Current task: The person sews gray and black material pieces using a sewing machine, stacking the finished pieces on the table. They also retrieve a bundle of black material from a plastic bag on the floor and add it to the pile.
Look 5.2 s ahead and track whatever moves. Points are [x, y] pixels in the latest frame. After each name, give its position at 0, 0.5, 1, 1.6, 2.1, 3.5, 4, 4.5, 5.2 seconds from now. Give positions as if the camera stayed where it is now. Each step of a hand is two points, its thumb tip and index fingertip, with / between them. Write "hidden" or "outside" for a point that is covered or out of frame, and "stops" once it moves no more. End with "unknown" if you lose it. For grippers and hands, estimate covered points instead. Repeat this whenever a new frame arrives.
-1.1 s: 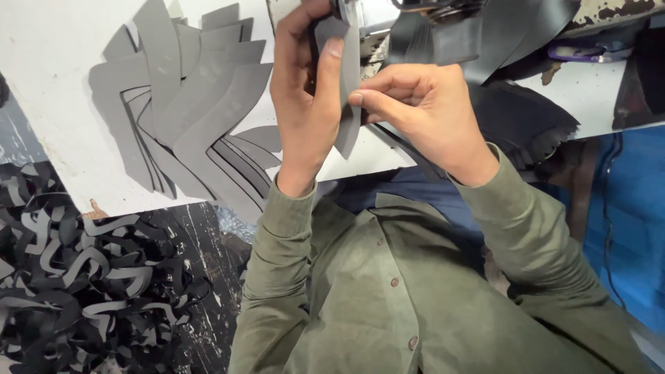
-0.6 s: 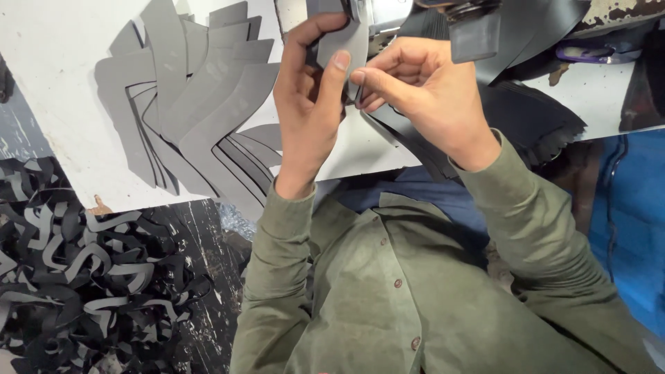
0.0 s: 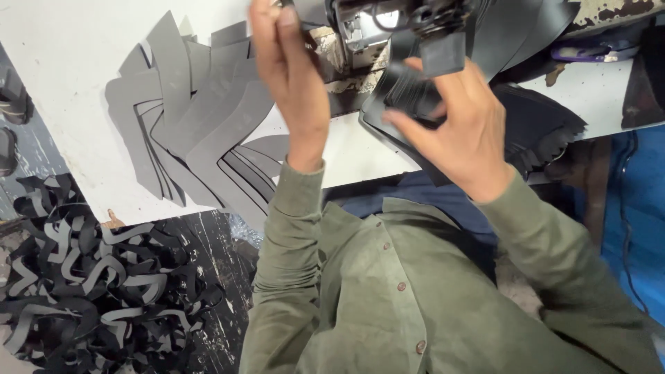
curved gray and black layered piece: [303, 36] [280, 27] [320, 15] [296, 15] hidden hidden hidden hidden hidden
gray L-shaped material piece: [218, 135] [218, 135] [218, 135] [218, 135] [247, 118] [342, 176] [334, 149] [323, 148] [331, 101]
black L-shaped material piece: hidden [436, 97] [436, 97] [436, 97] [479, 72] [326, 192] [306, 102] [299, 95] [313, 119]
left hand: [294, 19]/[291, 7] [265, 17]/[257, 30] [331, 19]/[339, 12] [217, 78]/[171, 35] [267, 145]/[234, 129] [320, 110]/[343, 87] [331, 81]/[330, 66] [333, 78]/[321, 49] [345, 107]/[319, 68]
right hand: [391, 116]/[412, 62] [461, 139]/[465, 93] [456, 148]/[464, 89] [473, 136]/[498, 68] [493, 85]/[509, 72] [377, 208]/[369, 202] [338, 192]/[339, 190] [342, 173]/[337, 168] [368, 127]/[367, 118]

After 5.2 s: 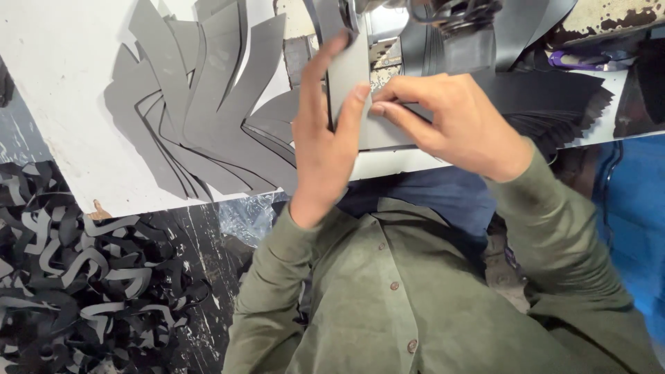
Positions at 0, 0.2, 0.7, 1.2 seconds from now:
gray L-shaped material piece: [350, 81] [350, 78] [382, 61] [349, 78]
black L-shaped material piece: [329, 99] [330, 119] [324, 54] [316, 61]
left hand: [360, 90]/[335, 49] [362, 112]/[341, 73] [343, 49]/[330, 20] [336, 55]/[321, 22]
right hand: [382, 112]/[381, 103] [380, 90]/[388, 76] [412, 62]/[422, 44] [368, 95]/[361, 95]

